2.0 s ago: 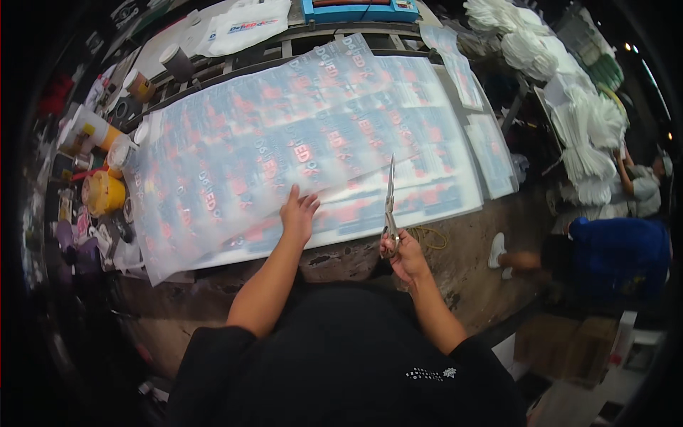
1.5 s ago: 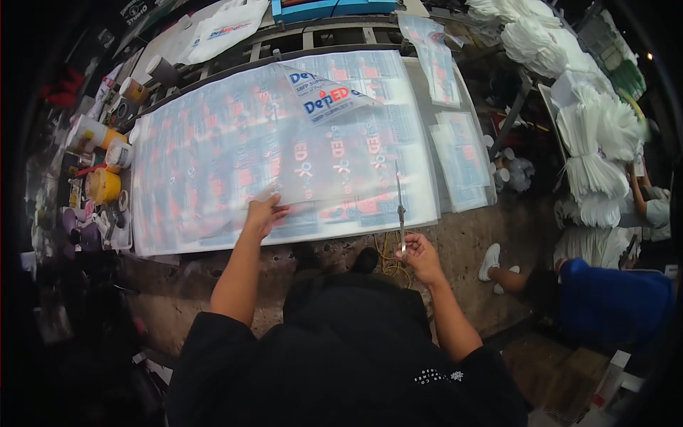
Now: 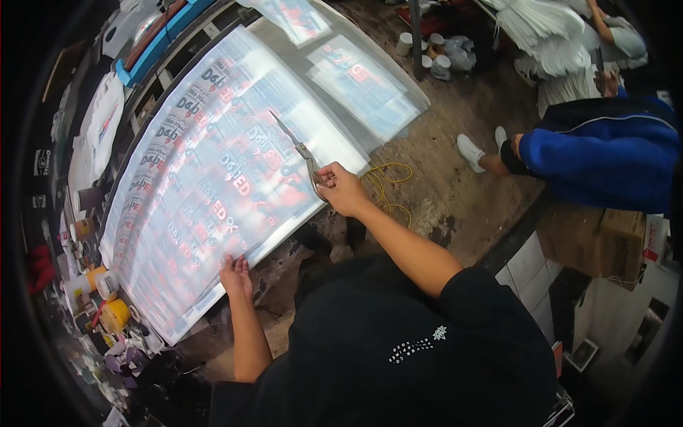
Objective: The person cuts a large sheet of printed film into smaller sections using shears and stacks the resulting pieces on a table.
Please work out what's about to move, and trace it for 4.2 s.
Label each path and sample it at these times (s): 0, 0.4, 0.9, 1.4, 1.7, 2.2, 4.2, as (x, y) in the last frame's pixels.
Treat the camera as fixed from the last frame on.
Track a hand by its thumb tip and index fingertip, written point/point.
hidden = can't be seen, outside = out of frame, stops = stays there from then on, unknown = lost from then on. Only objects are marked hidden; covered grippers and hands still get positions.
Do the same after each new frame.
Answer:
large metal shears: (303, 152) (345, 164) (441, 209) (445, 212) (445, 186) (447, 207) (422, 142)
small printed film piece: hidden (399, 131) (399, 131) (399, 131) (395, 130) (420, 150) hidden
left hand: (227, 252)/(228, 251) (279, 234)/(294, 233) (368, 206)/(359, 202) (380, 154)/(375, 137) (372, 135)/(370, 118) (404, 175)/(405, 173) (364, 127)/(377, 108)
right hand: (319, 186)/(322, 173) (356, 208)/(358, 192) (435, 232)/(441, 224) (443, 222)/(445, 219) (443, 198)/(444, 195) (443, 217)/(445, 213) (438, 162)/(429, 156)

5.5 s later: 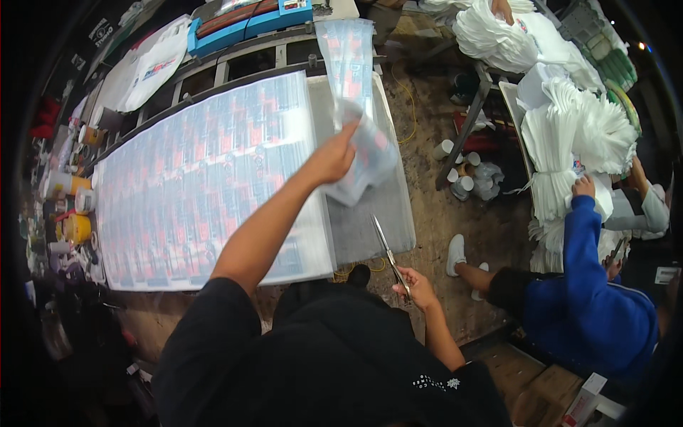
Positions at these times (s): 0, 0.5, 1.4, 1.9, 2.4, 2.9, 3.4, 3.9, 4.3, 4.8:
large metal shears: (390, 256) (388, 246) (385, 253) (384, 255) (328, 257) (305, 285) (278, 287) (270, 287) (271, 283) (269, 270)
large printed film sheet: (208, 187) (208, 187) (208, 187) (208, 187) (208, 187) (212, 191) (222, 189) (223, 189) (222, 193) (224, 195)
stack of cut film pieces: (361, 158) (350, 76) (348, 93) stops
left hand: (353, 145)/(354, 118) (338, 89)/(326, 73) (356, 101)/(344, 81) (316, 235)/(306, 206) (268, 263)/(263, 251) (274, 270)/(273, 258) (245, 265)/(263, 268) (263, 255)/(268, 257) (263, 256)/(267, 260) (259, 259)/(261, 266)
right hand: (392, 285)/(395, 267) (382, 278)/(391, 261) (375, 285)/(386, 269) (376, 285)/(387, 267) (334, 290)/(340, 267) (314, 309)/(308, 296) (283, 309)/(283, 298) (264, 302)/(272, 298) (264, 304)/(276, 296) (262, 287)/(271, 284)

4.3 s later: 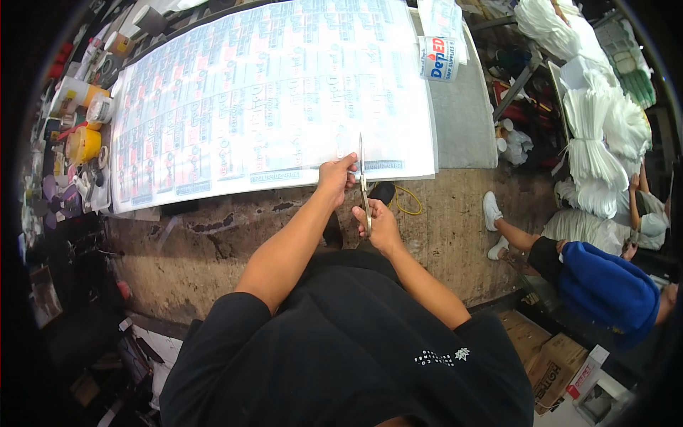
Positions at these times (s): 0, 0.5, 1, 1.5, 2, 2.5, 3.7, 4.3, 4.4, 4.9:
large metal shears: (363, 181) (365, 165) (366, 154) (366, 144) (364, 137) (363, 129) (361, 97) (360, 79) (360, 75) (360, 64)
large printed film sheet: (267, 112) (269, 115) (269, 119) (270, 122) (269, 124) (270, 123) (267, 125) (267, 130) stops
left hand: (354, 153)/(355, 159) (348, 155)/(348, 165) (347, 162)/(347, 169) (346, 165)/(348, 170) (346, 164)/(347, 171) (345, 167)/(346, 173) (342, 177)/(343, 181) (338, 183)/(339, 184) stops
right hand: (354, 205)/(360, 201) (356, 183)/(359, 184) (356, 171)/(363, 171) (356, 160)/(363, 161) (354, 152)/(361, 155) (351, 146)/(358, 149) (348, 110)/(356, 117) (350, 88)/(357, 99) (350, 85)/(358, 96) (351, 72)/(357, 84)

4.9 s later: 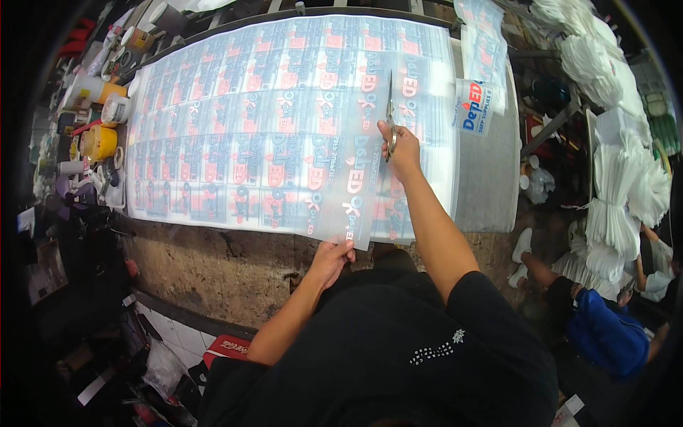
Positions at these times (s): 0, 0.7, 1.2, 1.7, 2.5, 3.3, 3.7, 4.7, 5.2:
large metal shears: (390, 109) (391, 96) (393, 84) (427, 132) (385, 275) (372, 237) (376, 219) (375, 198) (376, 189)
large printed film sheet: (288, 144) (290, 144) (288, 145) (261, 150) (274, 161) (282, 159) (280, 155) stops
left hand: (350, 238)/(352, 240) (351, 241)/(353, 242) (349, 244)/(351, 246) (312, 217)/(323, 213) (358, 203)/(358, 208) (365, 210)/(366, 212) (365, 214)/(366, 216) (360, 219)/(366, 221) (361, 223)/(366, 222)
right hand: (379, 120)/(384, 130) (379, 104)/(384, 116) (380, 89)/(385, 100) (415, 157)/(420, 152) (388, 302)/(386, 289) (360, 256)/(364, 254) (366, 235)/(371, 236) (363, 214)/(370, 214) (362, 204)/(371, 205)

